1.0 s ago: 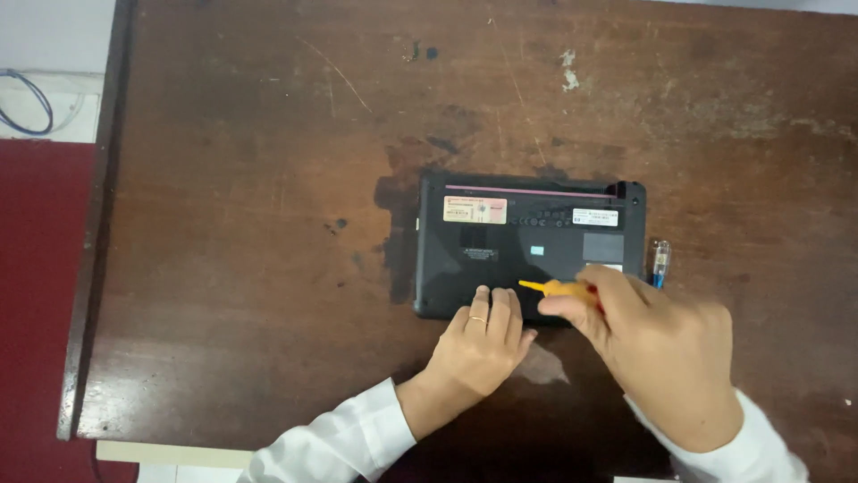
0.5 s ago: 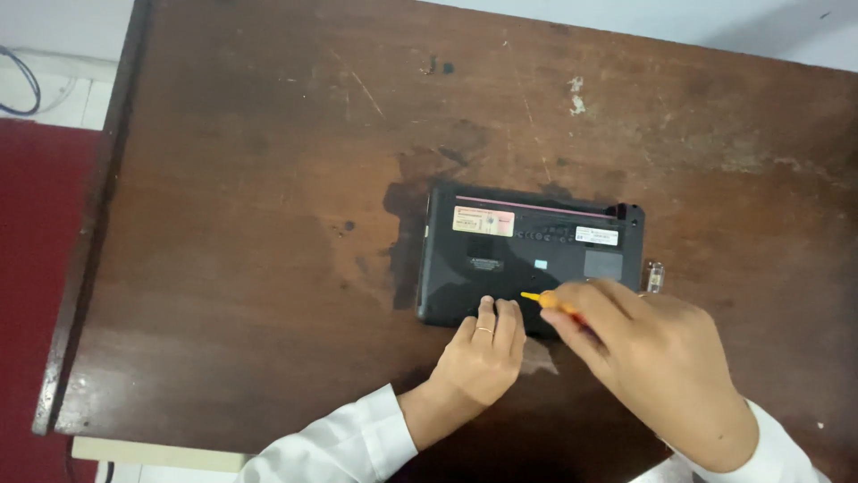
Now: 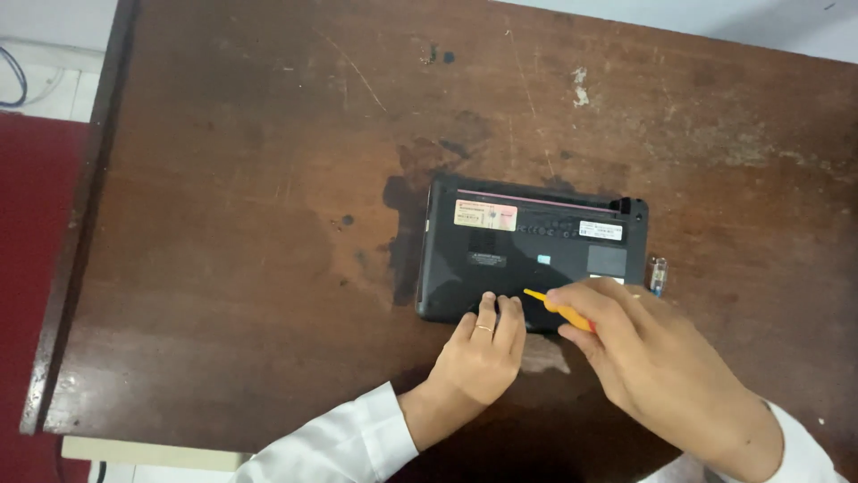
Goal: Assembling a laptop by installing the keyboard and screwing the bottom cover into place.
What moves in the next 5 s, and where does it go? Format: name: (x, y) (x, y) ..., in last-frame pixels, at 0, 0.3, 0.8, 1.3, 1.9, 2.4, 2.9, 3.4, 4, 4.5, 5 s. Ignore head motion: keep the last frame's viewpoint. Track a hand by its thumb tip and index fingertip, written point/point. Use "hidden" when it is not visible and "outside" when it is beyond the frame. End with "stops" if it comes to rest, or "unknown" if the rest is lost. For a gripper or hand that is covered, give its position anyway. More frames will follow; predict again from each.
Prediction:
yellow screwdriver with red cap: (559, 307) (551, 309) (558, 310) (560, 295) (562, 298) (562, 287) (550, 287) (569, 284) (661, 292) (657, 309) (651, 311)
left hand: (512, 322)/(518, 301) (515, 331)/(517, 300) (509, 326)/(515, 297) (507, 329)/(522, 300) (507, 324)/(526, 302) (513, 320)/(525, 302) (520, 331)/(520, 311) (518, 318)/(522, 309) (516, 337)/(516, 316) (352, 291)/(349, 269) (331, 281)/(331, 287)
right hand: (567, 335)/(557, 303) (530, 349)/(554, 302) (537, 298)/(583, 322) (557, 283)/(588, 302) (591, 323)/(573, 318) (554, 269)/(615, 303) (576, 312)/(570, 304) (549, 274)/(589, 274) (681, 268)/(732, 257) (682, 279)/(710, 269) (672, 282)/(700, 270)

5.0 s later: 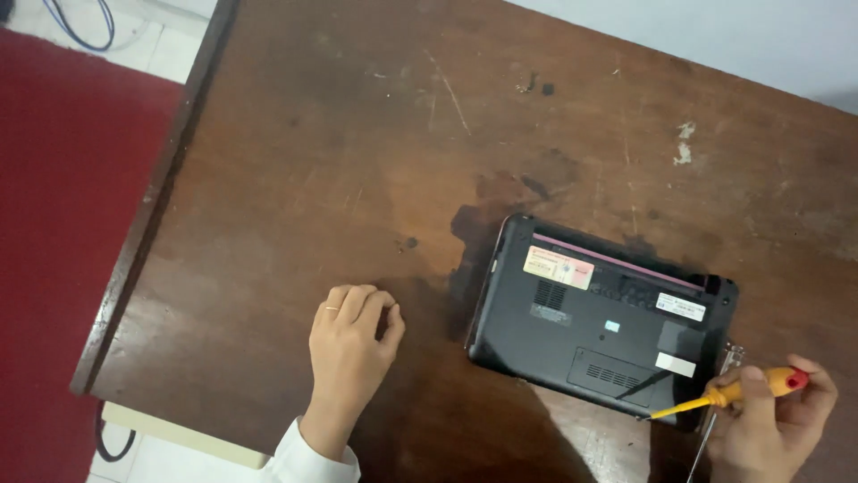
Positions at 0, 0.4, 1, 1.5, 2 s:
yellow screwdriver with red cap: (721, 396) (710, 417) (709, 427) (725, 414) (710, 393)
left hand: (388, 302)/(387, 308) (414, 312)/(419, 322) (628, 359)/(626, 366) (613, 337)/(627, 341) (614, 354)/(626, 362)
right hand: (754, 370)/(791, 366) (739, 390)/(782, 381) (739, 396)/(775, 381) (766, 396)/(795, 378) (736, 405)/(804, 387)

